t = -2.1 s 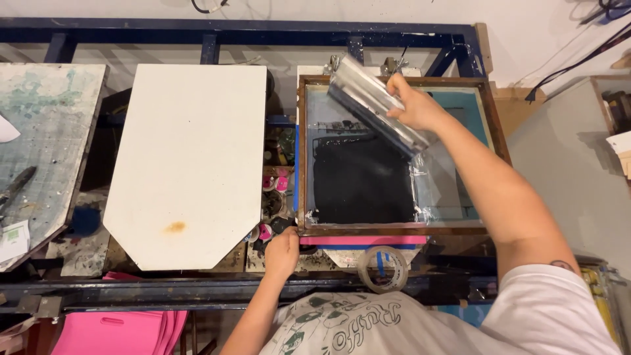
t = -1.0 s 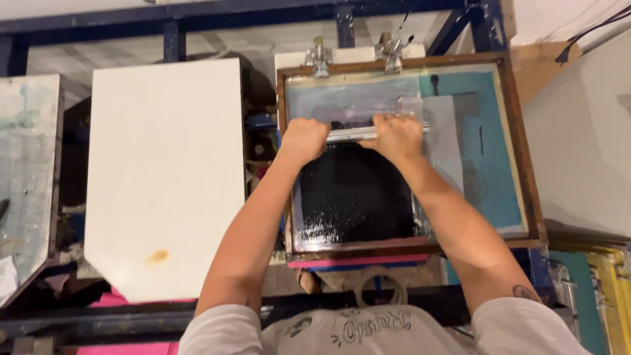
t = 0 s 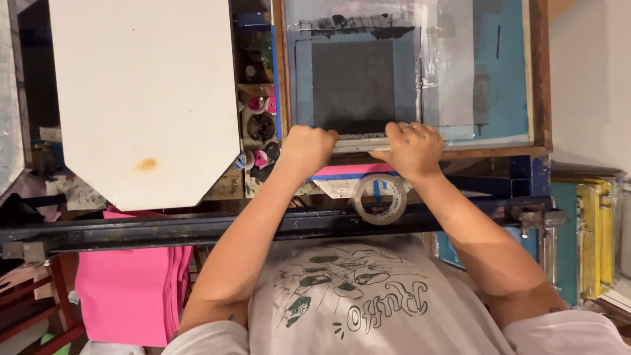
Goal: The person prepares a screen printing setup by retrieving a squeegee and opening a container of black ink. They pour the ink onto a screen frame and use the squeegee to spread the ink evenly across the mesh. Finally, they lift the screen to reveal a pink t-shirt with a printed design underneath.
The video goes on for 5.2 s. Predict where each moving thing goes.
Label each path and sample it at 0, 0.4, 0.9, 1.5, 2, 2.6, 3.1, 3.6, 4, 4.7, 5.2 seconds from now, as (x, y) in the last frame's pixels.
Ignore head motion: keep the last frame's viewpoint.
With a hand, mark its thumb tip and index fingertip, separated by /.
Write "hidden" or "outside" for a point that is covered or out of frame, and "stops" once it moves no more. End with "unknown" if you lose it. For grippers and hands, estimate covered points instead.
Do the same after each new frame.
metal squeegee: (367, 146) (373, 118) (361, 14) (368, 79) (368, 138) (368, 130) (368, 129) outside (397, 15) (415, 40) (390, 83)
wooden screen printing frame: (409, 54) (409, 54) (409, 54) (409, 54) (409, 54) (409, 54) (417, 61) (511, 19) (481, 46) (422, 67) (421, 62)
left hand: (321, 147)/(323, 147) (327, 122)/(328, 119) (319, 23)/(316, 18) (322, 85)/(323, 82) (322, 137)/(323, 138) (301, 131)/(288, 124) (295, 158)/(283, 169) (197, 48)/(275, 86) (209, 73)/(285, 110) (276, 164)/(276, 187) (281, 164)/(288, 180)
right hand: (370, 154)/(395, 142) (378, 132)/(403, 113) (364, 35)/(387, 6) (365, 89)/(394, 73) (368, 143)/(395, 131) (370, 145)/(392, 127) (367, 147)/(392, 124) outside (405, 24)/outside (420, 35)/(436, 3) (367, 104)/(383, 80)

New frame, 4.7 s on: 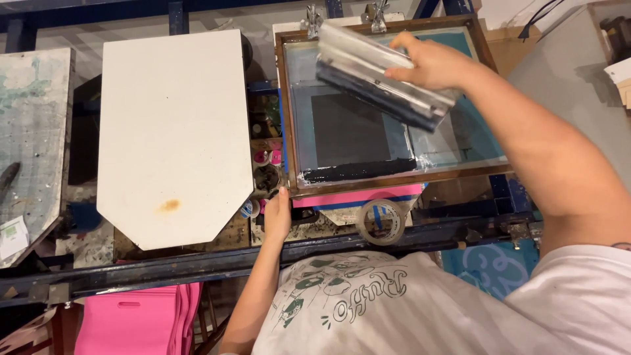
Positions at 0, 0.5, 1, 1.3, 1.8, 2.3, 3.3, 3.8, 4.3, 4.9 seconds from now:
metal squeegee: (385, 79) (370, 110) (373, 158) (370, 155) (355, 73) (370, 59) (352, 66) (363, 124) (372, 150) (386, 97)
left hand: (282, 188)/(282, 211) (286, 191)/(292, 206) (285, 193)/(294, 208) (287, 193)/(296, 208) (289, 192)/(298, 205) (292, 193)/(297, 210) (290, 193)/(296, 206) (291, 195)/(298, 201) (290, 196)/(298, 201) (289, 194)/(289, 212)
right hand: (388, 75)/(396, 53) (354, 127)/(364, 109) (350, 169)/(370, 154) (347, 163)/(365, 148) (331, 79)/(349, 71) (361, 33)/(364, 47) (343, 85)/(350, 63) (355, 138)/(366, 121) (362, 162)/(376, 145) (377, 83)/(372, 90)

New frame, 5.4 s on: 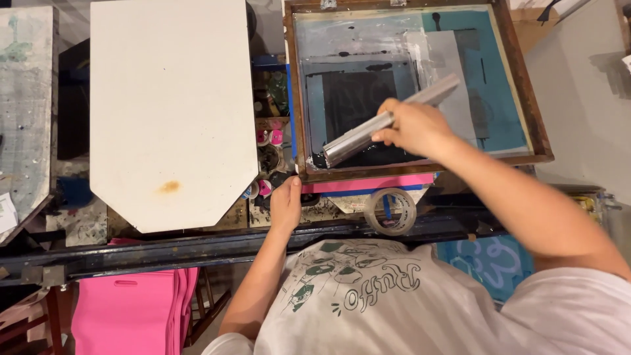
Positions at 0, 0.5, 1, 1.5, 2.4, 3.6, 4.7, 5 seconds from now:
metal squeegee: (391, 121) (380, 123) (367, 35) (391, 40) (363, 13) outside outside outside
wooden screen printing frame: (412, 84) (410, 83) (418, 82) (415, 82) (414, 81) (420, 94) (478, 29) outside
pink bag with black logo: (367, 183) (367, 183) (367, 183) (367, 183) (367, 183) (367, 183) (367, 183) (367, 119)
left hand: (294, 181)/(303, 182) (297, 183)/(304, 184) (299, 182)/(306, 183) (298, 182)/(304, 184) (297, 180)/(303, 192) (302, 183)/(304, 191) (277, 99)/(288, 115) (305, 163)/(293, 191)
right hand: (373, 138)/(379, 122) (365, 132)/(377, 121) (349, 41)/(365, 26) (379, 46)/(388, 50) (372, 24)/(355, 9) (364, 4)/outside (463, 60)/(476, 17) (475, 28)/outside

